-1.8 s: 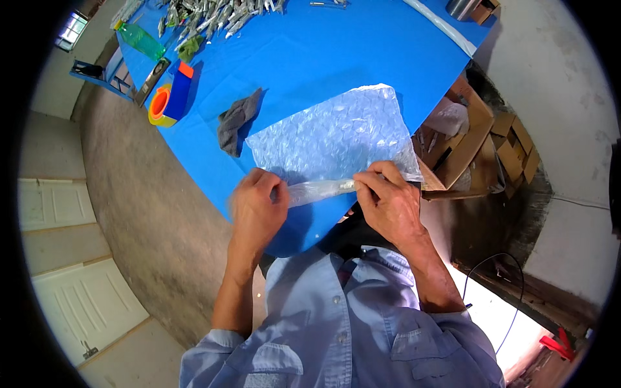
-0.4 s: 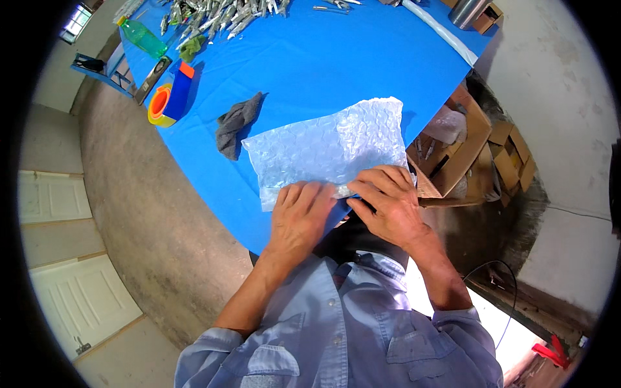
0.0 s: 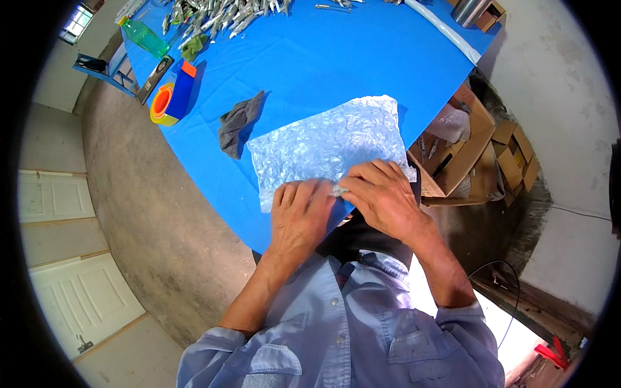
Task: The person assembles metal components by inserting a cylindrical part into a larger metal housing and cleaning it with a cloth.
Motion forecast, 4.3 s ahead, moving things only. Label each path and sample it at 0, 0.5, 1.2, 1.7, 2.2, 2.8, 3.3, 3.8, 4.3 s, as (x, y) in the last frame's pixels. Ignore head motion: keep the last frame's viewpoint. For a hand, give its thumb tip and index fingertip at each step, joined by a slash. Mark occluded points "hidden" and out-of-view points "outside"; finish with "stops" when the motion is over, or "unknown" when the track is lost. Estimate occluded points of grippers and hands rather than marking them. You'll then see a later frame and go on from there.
bubble wrap sheet with metal parts inside: (330, 157) (322, 157) (319, 163) (317, 163) (332, 157) (327, 157) (330, 153) (334, 148) (327, 140)
left hand: (330, 201)/(329, 183) (320, 204)/(318, 187) (320, 205)/(320, 186) (316, 202)/(317, 183) (313, 202)/(315, 182) (248, 186)/(244, 176) (323, 186)/(323, 175) (317, 169)/(318, 160) (315, 161)/(315, 151)
right hand: (350, 199)/(348, 185) (348, 192)/(345, 182) (337, 124)/(346, 122) (347, 139)/(352, 130) (341, 198)/(338, 189) (340, 189)/(338, 177) (343, 180)/(344, 172) (355, 172)/(357, 162) (333, 166)/(334, 161)

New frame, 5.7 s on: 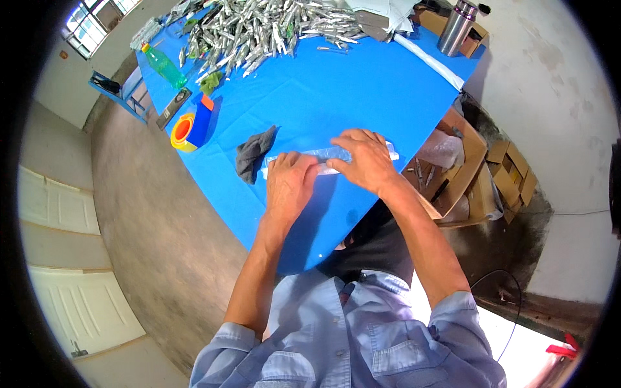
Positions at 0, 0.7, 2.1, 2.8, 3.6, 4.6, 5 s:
bubble wrap sheet with metal parts inside: (328, 160) (332, 208) (327, 212) (338, 209) (380, 148) (425, 60) (423, 58)
left hand: (315, 169)/(312, 163) (321, 227)/(318, 217) (316, 224)/(315, 218) (312, 226)/(313, 219) (304, 198)/(299, 189) (296, 209)/(292, 201) (294, 212)/(291, 203)
right hand: (334, 164)/(335, 145) (346, 224)/(345, 214) (344, 214)/(345, 209) (367, 212)/(369, 207) (396, 157)/(399, 148) (423, 69)/(427, 69) (421, 64)/(424, 64)

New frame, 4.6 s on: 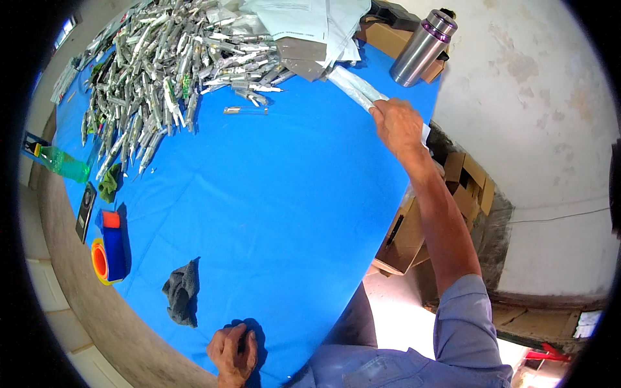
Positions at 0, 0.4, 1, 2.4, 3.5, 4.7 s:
clear bubble wrap sheet: (398, 194) (398, 194) (398, 194) (398, 194) (398, 194) (429, 193)
left hand: (249, 332)/(242, 328) (247, 334)/(241, 328) (247, 332)/(241, 328) (244, 321)/(239, 318) (232, 324)/(224, 318) (229, 327)/(213, 323)
right hand: (372, 112)/(378, 109) (370, 106)/(374, 103) (377, 114)/(384, 104) (349, 206)/(353, 196) (381, 219)/(385, 210) (427, 217)/(430, 204)

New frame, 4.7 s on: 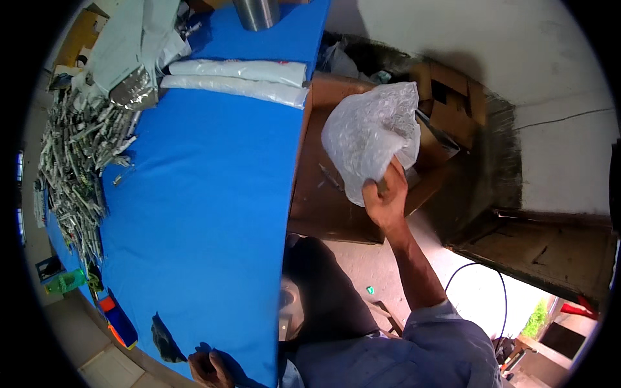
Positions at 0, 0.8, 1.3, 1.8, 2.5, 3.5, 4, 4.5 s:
clear bubble wrap sheet: (372, 138) outside (310, 387) (339, 366) (412, 384) outside outside outside
left hand: (214, 351)/(204, 350) outside/(256, 366) (225, 370)/(228, 364) (275, 370)/(252, 329) outside (366, 378)/(363, 376) (359, 385)/outside (311, 380)/(311, 377)
right hand: (376, 175)/(373, 156) (328, 386)/(307, 355) (462, 300)/(434, 288) (422, 305)/(409, 302) (399, 363)/(389, 352) (389, 379)/(389, 376) (386, 387)/outside outside

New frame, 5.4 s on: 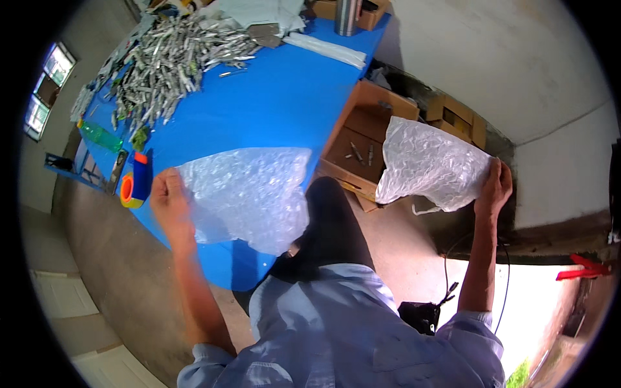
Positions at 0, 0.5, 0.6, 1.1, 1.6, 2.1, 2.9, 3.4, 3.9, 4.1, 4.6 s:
clear bubble wrap sheet: (247, 197) (338, 242) (356, 250) (346, 251) (300, 240) (288, 244) (327, 254) (315, 224) (259, 103) (280, 82) (315, 86)
torn piece of bubble wrap: (432, 165) (426, 165) (413, 148) (348, 178) (292, 155) (265, 168) (298, 203) (279, 162) (235, 83) (259, 64) (298, 69)
thin plastic strip: (425, 210) (404, 220) (400, 222) (381, 232) (451, 172) (445, 208) (386, 219) stops
left hand: (171, 171)/(179, 175) (349, 208)/(333, 155) (380, 212)/(372, 157) (315, 181)/(313, 181) (238, 178)/(237, 169) (209, 177)/(208, 169) (291, 201)/(287, 199) (296, 228)/(288, 203) (227, 113)/(227, 109) (251, 93)/(250, 89) (290, 86)/(291, 89)
right hand: (498, 160)/(492, 157) (425, 132)/(419, 133) (385, 149)/(380, 147) (386, 217)/(377, 211) (477, 177)/(470, 176) (468, 186)/(471, 195) (292, 250)/(293, 207) (294, 199)/(283, 184) (326, 130)/(330, 118) (353, 80)/(357, 70) (361, 59)/(361, 60)

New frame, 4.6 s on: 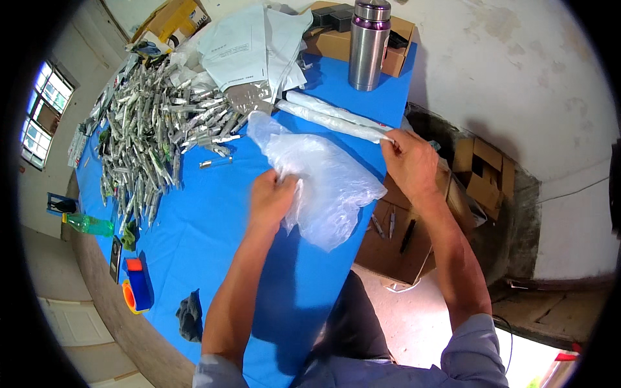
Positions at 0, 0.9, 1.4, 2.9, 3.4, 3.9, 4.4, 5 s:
clear bubble wrap sheet: (325, 194) (345, 143) stops
torn piece of bubble wrap: (301, 163) (323, 130) stops
silver metal component: hidden hidden (148, 216) (148, 216) (161, 216) (189, 289) (248, 336) (260, 344)
left hand: (292, 178)/(294, 176) (277, 278)/(261, 261) (197, 319)/(184, 313) (159, 233)/(148, 225) (161, 233)/(163, 232) (179, 303)/(185, 300) (248, 345)/(254, 338) (271, 351)/(262, 340)
right hand: (389, 140)/(389, 139) (382, 191)/(379, 171) (296, 283)/(290, 276) (304, 282)/(298, 281) (304, 283)/(298, 281) (293, 281)/(288, 278) (245, 348)/(237, 326) (259, 355)/(253, 340)

